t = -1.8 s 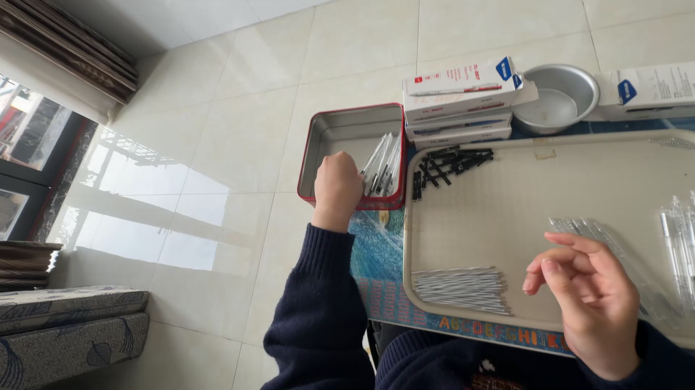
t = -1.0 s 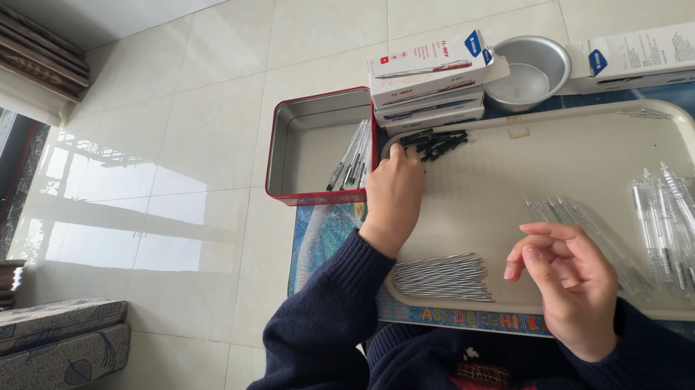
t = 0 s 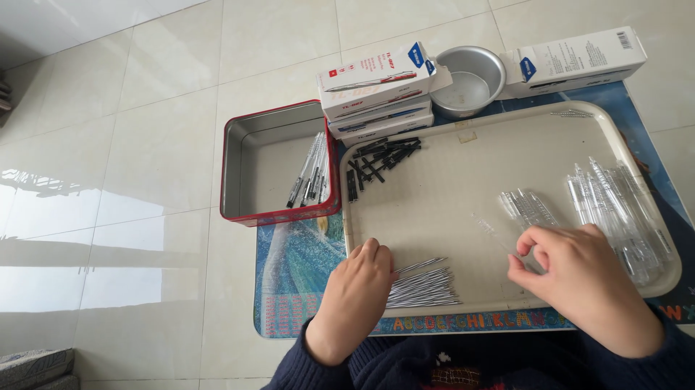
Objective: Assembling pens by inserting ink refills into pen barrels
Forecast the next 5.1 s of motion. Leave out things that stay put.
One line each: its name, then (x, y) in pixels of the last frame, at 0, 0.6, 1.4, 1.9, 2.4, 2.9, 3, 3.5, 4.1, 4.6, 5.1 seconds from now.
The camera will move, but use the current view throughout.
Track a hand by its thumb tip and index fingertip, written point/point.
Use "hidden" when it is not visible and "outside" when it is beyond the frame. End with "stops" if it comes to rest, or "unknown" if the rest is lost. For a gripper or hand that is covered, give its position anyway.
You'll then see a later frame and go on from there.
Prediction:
clear pen barrel: (530, 258) (551, 238) (510, 236) (513, 239) (510, 239) (510, 239) (511, 238) (512, 241) (509, 248) (518, 253) (524, 263)
thin ink refill: hidden (468, 286) (503, 239) hidden hidden hidden hidden hidden hidden hidden hidden
black pen plunger: hidden hidden hidden hidden (440, 265) (451, 256) (453, 255) (456, 256) (458, 260) (469, 266) (468, 269)
left hand: (394, 273)/(383, 271) (428, 295)/(423, 305) (411, 236)/(413, 208) (363, 185)/(370, 188) (417, 266)/(423, 262) (425, 261)/(435, 254) (425, 260)/(435, 253) (430, 260)/(439, 253) (465, 289)/(460, 258) (455, 276)/(464, 262) (450, 279)/(457, 266)
right hand: (514, 264)/(533, 265) (544, 238)/(529, 243) (512, 236)/(495, 232) (504, 241)/(486, 238) (505, 242)/(486, 239) (506, 241)/(487, 238) (507, 241)/(488, 236) (503, 245)/(486, 242) (499, 249)/(480, 246) (500, 258)/(481, 255) (493, 274)/(483, 263)

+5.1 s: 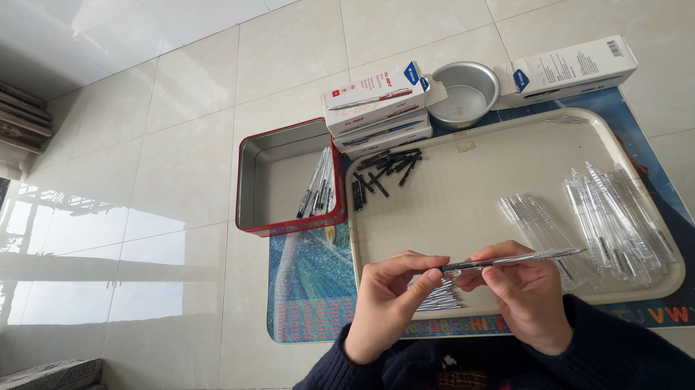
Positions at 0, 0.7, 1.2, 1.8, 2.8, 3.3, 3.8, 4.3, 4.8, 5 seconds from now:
clear pen barrel: (510, 259) (497, 264) (494, 263) (288, 181) hidden hidden hidden hidden hidden hidden
clear pen barrel: hidden hidden hidden hidden hidden hidden (571, 248) (576, 251) (551, 258) (488, 260)
thin ink refill: (405, 267) (405, 267) (405, 267) (405, 267) (416, 265) (388, 255) (429, 279) (462, 283) (456, 274) hidden
black pen plunger: (458, 266) (451, 272) (449, 272) (278, 197) hidden hidden hidden hidden hidden hidden
left hand: (440, 274)/(447, 263) (431, 277)/(449, 262) (445, 288)/(447, 268) (283, 200)/(279, 207) (400, 272)/(392, 267) (371, 267)/(369, 275) (403, 292)/(400, 291) (428, 288)/(421, 290) (431, 284)/(422, 285) (437, 286)/(435, 275)
right hand: (484, 270)/(475, 261) (480, 273)/(466, 264) (474, 271)/(464, 265) (470, 273)/(454, 224) (511, 272)/(489, 273) (574, 247)/(579, 247) (572, 244)/(575, 252) (560, 248)/(561, 259) (532, 260)/(520, 267) (485, 258)/(467, 259)

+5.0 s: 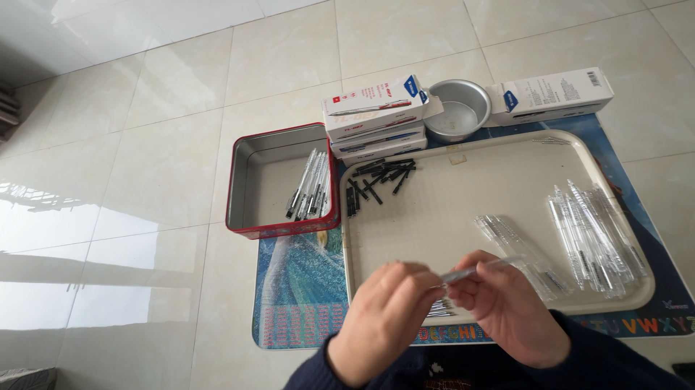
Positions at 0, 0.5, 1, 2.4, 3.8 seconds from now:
clear pen barrel: (482, 269) (486, 260) (487, 256) (485, 264) (471, 288)
black pen plunger: hidden hidden (406, 232) (423, 273) (417, 293)
left hand: (439, 291)/(437, 281) (401, 195)/(387, 198) (388, 251)/(392, 247) (405, 277)/(411, 274) (436, 294)/(431, 286)
right hand: (480, 267)/(462, 267) (465, 267)/(458, 258) (476, 258)/(471, 255) (467, 272)/(460, 263) (447, 298)/(438, 288)

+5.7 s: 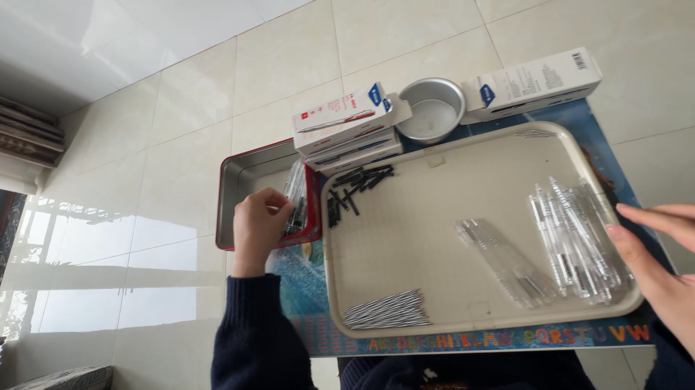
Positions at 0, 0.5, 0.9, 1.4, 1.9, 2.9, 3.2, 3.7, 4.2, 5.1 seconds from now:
clear pen barrel: hidden hidden hidden hidden (519, 274) (518, 278) (501, 285) (509, 282) (513, 293) (505, 307)
thin ink refill: hidden hidden hidden hidden (382, 283) (416, 313) (405, 316) hidden hidden hidden
left hand: (289, 205)/(286, 210) (374, 293)/(367, 287) (379, 304)/(373, 296) (371, 303)/(366, 304) (360, 292)/(354, 297) (374, 330)/(383, 326) (374, 334)/(385, 319) (342, 214)/(349, 216) (380, 254)/(383, 260) (418, 331)/(424, 308)

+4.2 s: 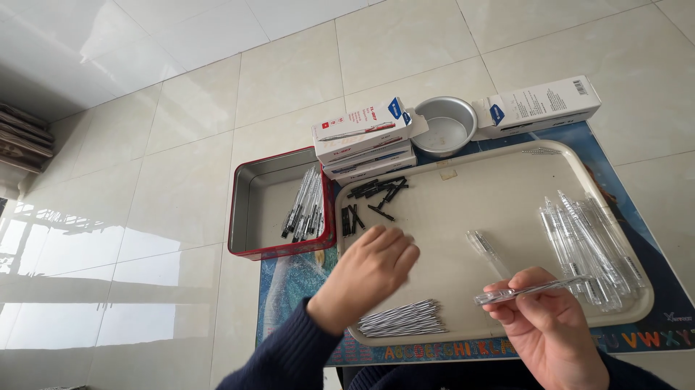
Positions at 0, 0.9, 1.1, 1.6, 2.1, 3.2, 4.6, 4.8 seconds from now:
clear pen barrel: (532, 289) (528, 300) (529, 300) (508, 332) (529, 322) (277, 197) (303, 194) (303, 194)
black pen plunger: hidden (461, 310) (442, 314) (435, 353) (472, 336) (265, 241) hidden hidden
left hand: (404, 252)/(407, 257) (453, 318)/(459, 296) (463, 344)/(458, 287) (455, 319)/(471, 316) (454, 345)/(463, 329) (274, 221)/(277, 228) (393, 303)/(385, 306) (411, 317)/(408, 319)
right hand: (519, 298)/(512, 287) (508, 308)/(501, 296) (513, 308)/(505, 294) (488, 341)/(484, 331) (506, 338)/(499, 322) (500, 280)/(503, 255) (530, 264)/(508, 258) (534, 265)/(516, 255)

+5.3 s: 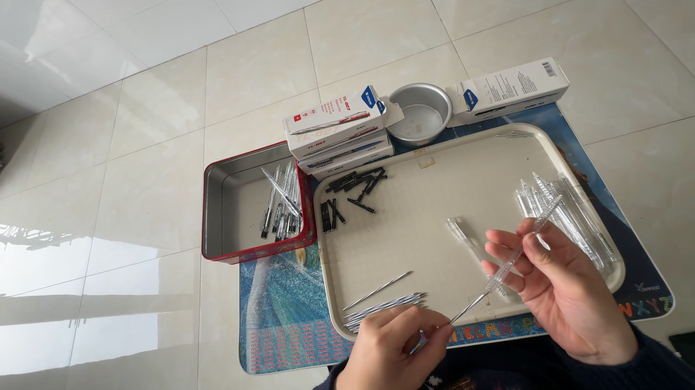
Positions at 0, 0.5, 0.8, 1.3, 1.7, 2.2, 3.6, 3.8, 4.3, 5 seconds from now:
clear pen barrel: (523, 245) (485, 266) (507, 261) (501, 276) (501, 285) (506, 283) (514, 283) (515, 285) (510, 310) (512, 324)
black pen plunger: hidden hidden hidden (371, 319) (414, 308) (427, 299) (430, 292) (431, 292) (459, 322) hidden
left hand: (449, 327)/(446, 329) (400, 299)/(401, 252) (353, 217)/(359, 225) (385, 316)/(381, 312) (422, 309)/(414, 309) (410, 304)/(415, 260) (395, 291)/(393, 297) (399, 292)/(397, 299) (438, 332)/(456, 288) (447, 330)/(451, 313)
right hand: (527, 242)/(518, 234) (502, 266)/(483, 259) (511, 264)/(494, 259) (496, 278)/(480, 274) (491, 291)/(472, 284) (487, 290)/(469, 277) (495, 292)/(480, 276) (492, 294)/(476, 280) (487, 324)/(472, 306) (461, 338)/(449, 312)

